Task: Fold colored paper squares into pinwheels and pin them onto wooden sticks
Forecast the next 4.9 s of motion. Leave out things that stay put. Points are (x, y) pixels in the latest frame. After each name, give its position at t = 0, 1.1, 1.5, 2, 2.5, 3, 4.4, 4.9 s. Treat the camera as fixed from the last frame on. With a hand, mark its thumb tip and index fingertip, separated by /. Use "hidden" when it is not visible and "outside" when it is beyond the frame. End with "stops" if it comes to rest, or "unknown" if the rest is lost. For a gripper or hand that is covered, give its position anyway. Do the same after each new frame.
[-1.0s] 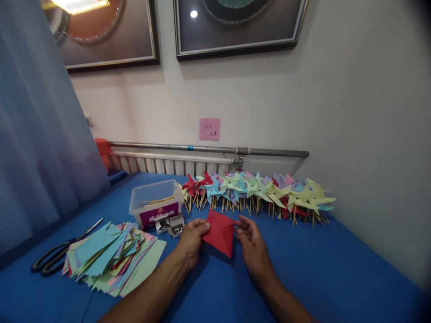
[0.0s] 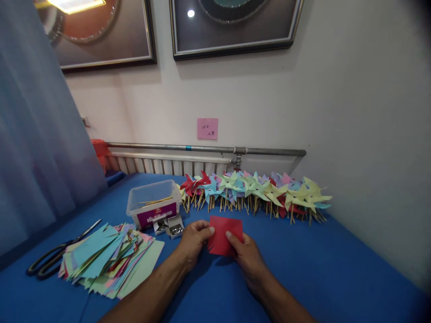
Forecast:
red paper square: (224, 235) (224, 240) (225, 241) (228, 235) (223, 236) (223, 236) (213, 241) (214, 244)
left hand: (219, 227)/(212, 232) (209, 234)/(218, 238) (213, 231)/(217, 238) (217, 239)/(223, 242) (222, 237)/(215, 238) (220, 238)/(213, 237) (213, 236)/(210, 234) (217, 234)/(211, 237)
right hand: (225, 229)/(221, 230) (224, 229)/(222, 235) (222, 232)/(220, 231) (224, 229)/(224, 229) (221, 234)/(219, 233) (221, 235)/(219, 232) (212, 243)/(210, 230) (215, 235)/(215, 234)

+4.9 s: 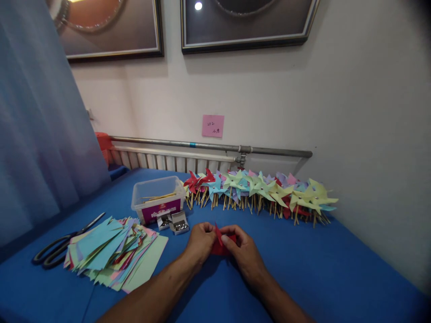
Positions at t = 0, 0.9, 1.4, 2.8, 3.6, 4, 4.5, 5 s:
right hand: (221, 233)/(220, 232) (222, 235)/(219, 230) (223, 232)/(220, 227) (226, 233)/(229, 229) (224, 232)/(227, 226) (228, 231)/(231, 224) (226, 234)/(228, 226) (225, 234)/(227, 226)

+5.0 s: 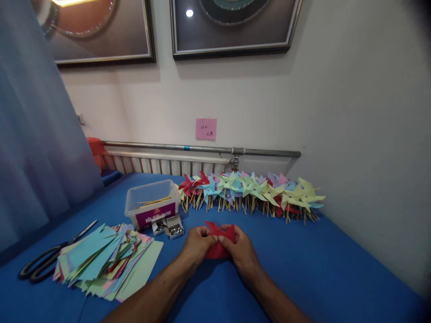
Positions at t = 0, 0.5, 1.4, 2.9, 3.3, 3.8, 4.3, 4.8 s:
right hand: (219, 235)/(222, 227) (220, 235)/(222, 227) (221, 234)/(223, 227) (222, 229)/(224, 228) (223, 229)/(224, 228) (219, 235)/(221, 226) (221, 234)/(218, 227) (221, 236)/(214, 232)

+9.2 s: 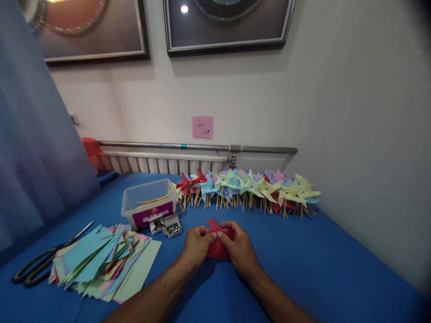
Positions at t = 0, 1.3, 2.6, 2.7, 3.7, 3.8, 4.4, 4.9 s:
red paper square: (218, 240) (218, 238) (218, 239) (217, 238) (208, 231) (209, 233) (213, 236) (214, 237)
left hand: (220, 233)/(212, 238) (219, 235)/(210, 239) (220, 236)/(208, 239) (219, 234)/(208, 238) (208, 228)/(201, 228) (209, 229)/(202, 229) (216, 232)/(208, 235) (218, 233)/(208, 236)
right hand: (219, 231)/(219, 227) (219, 233)/(219, 225) (219, 233)/(220, 225) (218, 233)/(219, 225) (221, 236)/(214, 223) (220, 235)/(214, 231) (220, 229)/(223, 238) (219, 232)/(222, 240)

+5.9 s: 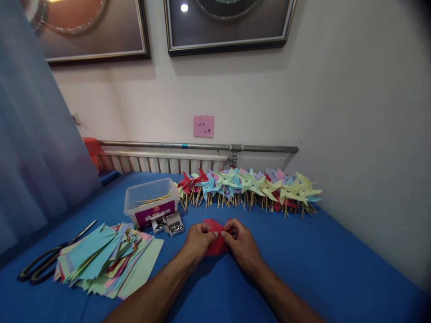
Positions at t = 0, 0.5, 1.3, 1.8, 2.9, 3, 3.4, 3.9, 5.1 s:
red paper square: (218, 236) (218, 236) (217, 235) (216, 233) (214, 226) (214, 227) (215, 227) (216, 227) (220, 233)
left hand: (222, 232)/(214, 235) (222, 232)/(214, 234) (220, 231)/(213, 233) (219, 230)/(212, 231) (214, 227)/(212, 227) (215, 227)/(212, 227) (215, 228)/(211, 229) (216, 228)/(213, 228) (222, 232)/(218, 235)
right hand: (222, 231)/(224, 231) (221, 229)/(223, 218) (219, 229)/(224, 215) (222, 228)/(225, 211) (219, 232)/(220, 240) (218, 233)/(220, 241) (220, 234)/(221, 241) (219, 236)/(221, 243) (218, 230)/(217, 229)

